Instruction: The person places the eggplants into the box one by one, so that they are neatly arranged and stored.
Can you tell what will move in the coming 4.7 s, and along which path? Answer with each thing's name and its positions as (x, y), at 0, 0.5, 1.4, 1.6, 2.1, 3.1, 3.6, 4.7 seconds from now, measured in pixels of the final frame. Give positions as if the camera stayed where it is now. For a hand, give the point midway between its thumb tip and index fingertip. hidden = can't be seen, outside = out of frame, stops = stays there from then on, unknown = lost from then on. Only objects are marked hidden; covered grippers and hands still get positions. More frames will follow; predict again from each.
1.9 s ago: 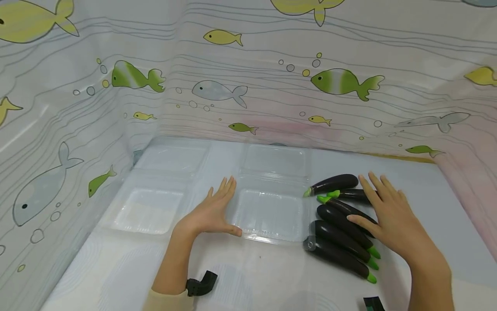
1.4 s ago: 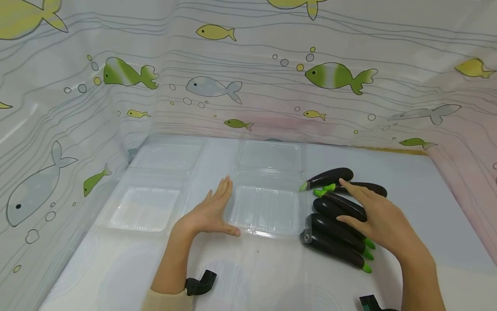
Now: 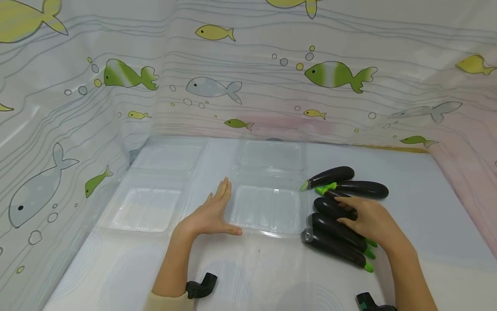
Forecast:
dark purple eggplant with green stem: (342, 217) (341, 213) (345, 204) (344, 204) (338, 203) (322, 203) (311, 206) (284, 216)
right hand: (334, 211) (334, 214) (339, 205) (338, 204) (331, 202) (316, 202) (305, 205) (276, 217)

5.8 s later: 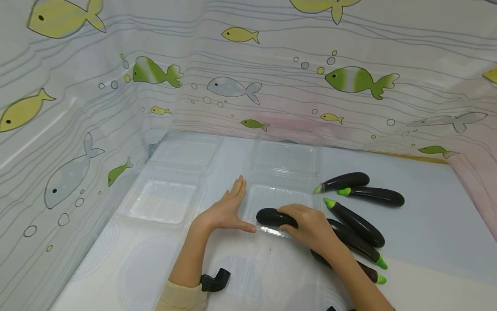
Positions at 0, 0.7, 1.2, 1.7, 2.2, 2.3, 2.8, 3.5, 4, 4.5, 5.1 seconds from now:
dark purple eggplant with green stem: (284, 219) (282, 208) (287, 205) stops
right hand: (275, 221) (285, 220) (289, 214) (303, 219) (325, 223) (327, 223) (335, 223) (340, 226) (342, 231) (344, 231) (338, 234)

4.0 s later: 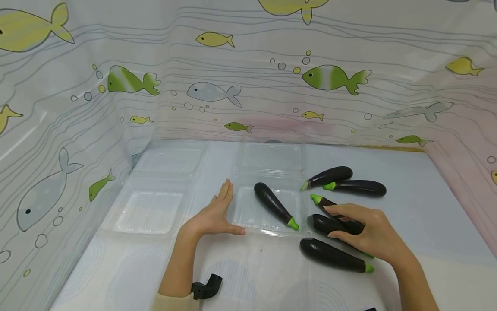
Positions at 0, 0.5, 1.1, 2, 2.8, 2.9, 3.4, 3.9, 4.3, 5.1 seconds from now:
dark purple eggplant with green stem: (339, 232) (338, 229) (337, 227) (339, 224) (340, 219) (340, 219) (335, 219) (322, 215) (314, 212) (286, 211)
right hand: (324, 226) (328, 226) (323, 229) (329, 222) (332, 218) (332, 217) (325, 216) (314, 211) (302, 210) (275, 210)

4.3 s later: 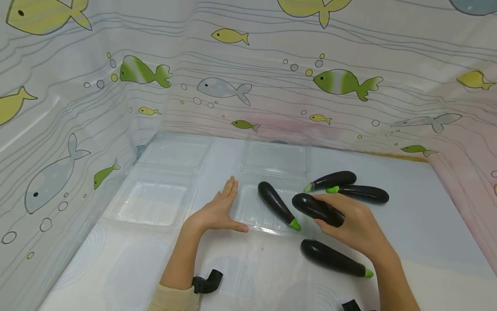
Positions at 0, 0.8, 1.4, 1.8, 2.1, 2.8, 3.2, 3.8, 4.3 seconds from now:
dark purple eggplant with green stem: (325, 213) (297, 209) (271, 211) (267, 218) stops
right hand: (309, 211) (282, 210) (260, 212) (255, 217) (256, 219) (277, 225) (297, 227) (310, 235) (320, 238)

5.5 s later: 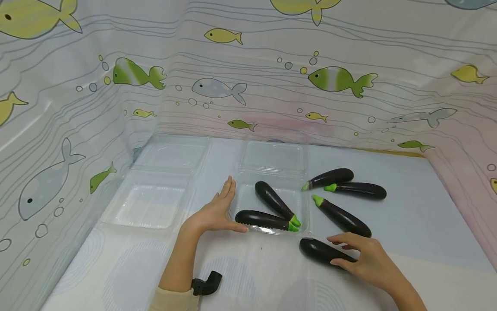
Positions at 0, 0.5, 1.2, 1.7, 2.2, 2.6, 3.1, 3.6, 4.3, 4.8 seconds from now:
dark purple eggplant with green stem: (333, 256) (333, 259) (330, 262) (326, 244) (323, 223) (323, 218) (313, 212) (303, 210) (284, 206) (271, 208)
right hand: (327, 255) (324, 261) (321, 265) (316, 247) (314, 226) (314, 221) (305, 215) (295, 212) (276, 209) (265, 210)

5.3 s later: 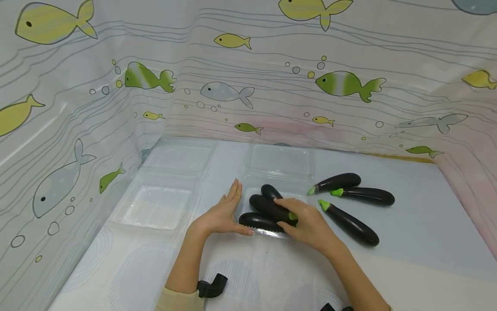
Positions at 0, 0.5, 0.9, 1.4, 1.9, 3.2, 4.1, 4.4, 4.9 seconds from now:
right hand: (273, 214) (288, 219) (298, 216) (296, 208) (277, 216) (276, 215) (306, 194) (307, 187) (303, 178)

